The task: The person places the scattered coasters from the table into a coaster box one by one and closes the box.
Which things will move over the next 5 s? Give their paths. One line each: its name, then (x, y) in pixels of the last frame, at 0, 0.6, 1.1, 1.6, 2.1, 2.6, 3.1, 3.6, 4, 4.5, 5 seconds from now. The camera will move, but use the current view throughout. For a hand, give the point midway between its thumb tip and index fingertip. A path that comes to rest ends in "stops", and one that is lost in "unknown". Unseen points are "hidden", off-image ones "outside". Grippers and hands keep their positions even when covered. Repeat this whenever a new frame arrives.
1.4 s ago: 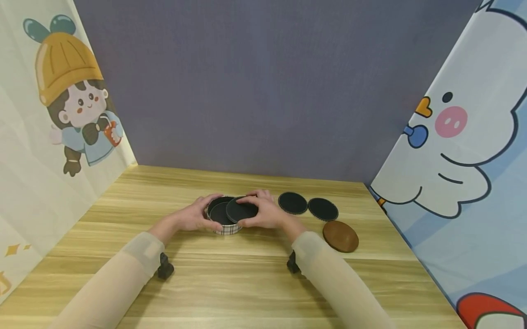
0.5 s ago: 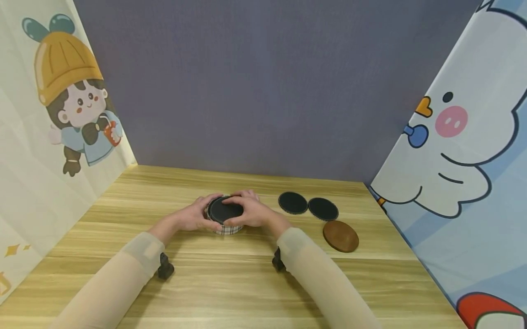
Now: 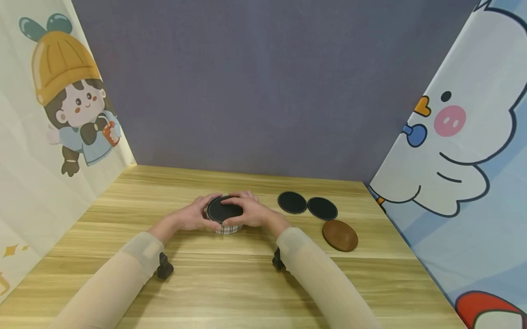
black round coaster: (291, 202) (291, 202) (291, 202) (291, 202) (292, 202) (292, 204) (285, 214) (281, 219) stops
right hand: (222, 213) (224, 213) (245, 209) (278, 209) (290, 211) (290, 216) (285, 227) (282, 235) (281, 226) stops

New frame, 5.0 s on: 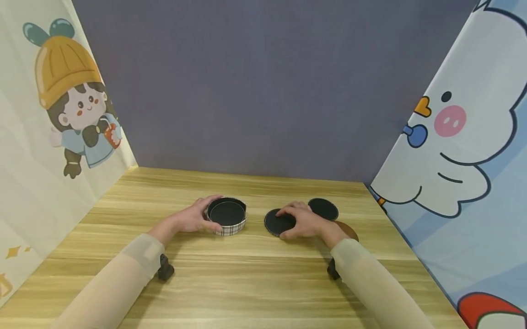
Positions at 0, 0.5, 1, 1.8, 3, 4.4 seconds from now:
black round coaster: (281, 222) (272, 213) (257, 210) (230, 210) stops
right hand: (280, 226) (271, 217) (256, 214) (228, 213) (231, 213) (318, 214)

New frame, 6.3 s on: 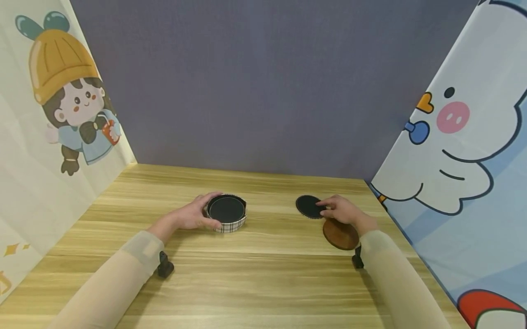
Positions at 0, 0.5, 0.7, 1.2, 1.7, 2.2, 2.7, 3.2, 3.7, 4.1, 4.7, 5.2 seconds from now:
black round coaster: (310, 207) (301, 212) (297, 213) (290, 213) (290, 212) (291, 212) (290, 212) (286, 214) (269, 209) (249, 206) (227, 208) (226, 208)
right hand: (322, 209) (312, 214) (307, 217) (301, 224) (298, 223) (291, 216) (288, 216) (285, 217) (268, 212) (247, 210) (224, 212) (226, 212)

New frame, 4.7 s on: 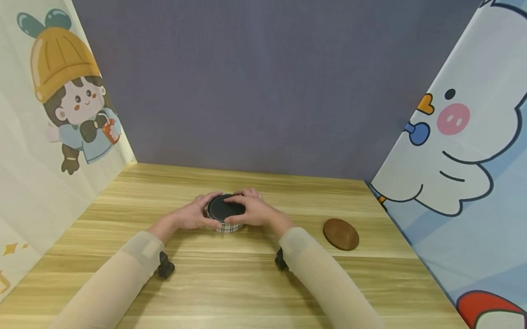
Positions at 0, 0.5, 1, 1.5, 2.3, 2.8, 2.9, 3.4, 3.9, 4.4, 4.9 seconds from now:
brown round coaster: (341, 234) (341, 234) (341, 234) (341, 234) (341, 234) (341, 234) (341, 234) (344, 233) (343, 233) (343, 232) (333, 225)
right hand: (225, 212) (227, 212) (226, 212) (227, 212) (259, 215) (289, 222) (297, 222) (331, 228) (339, 231) (338, 232) (328, 225)

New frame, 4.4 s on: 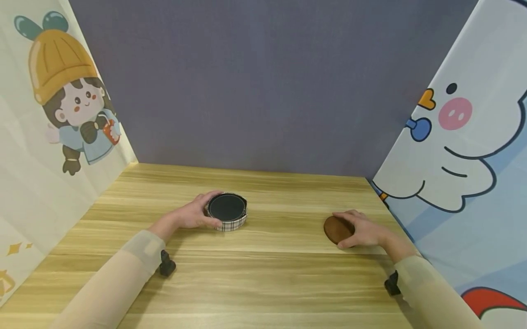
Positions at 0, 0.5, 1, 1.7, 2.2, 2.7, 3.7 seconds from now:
brown round coaster: (341, 230) (330, 223) (311, 217) (278, 209) (256, 205) (234, 204) (226, 206)
right hand: (338, 230) (329, 223) (309, 218) (276, 210) (254, 205) (231, 208) (224, 209)

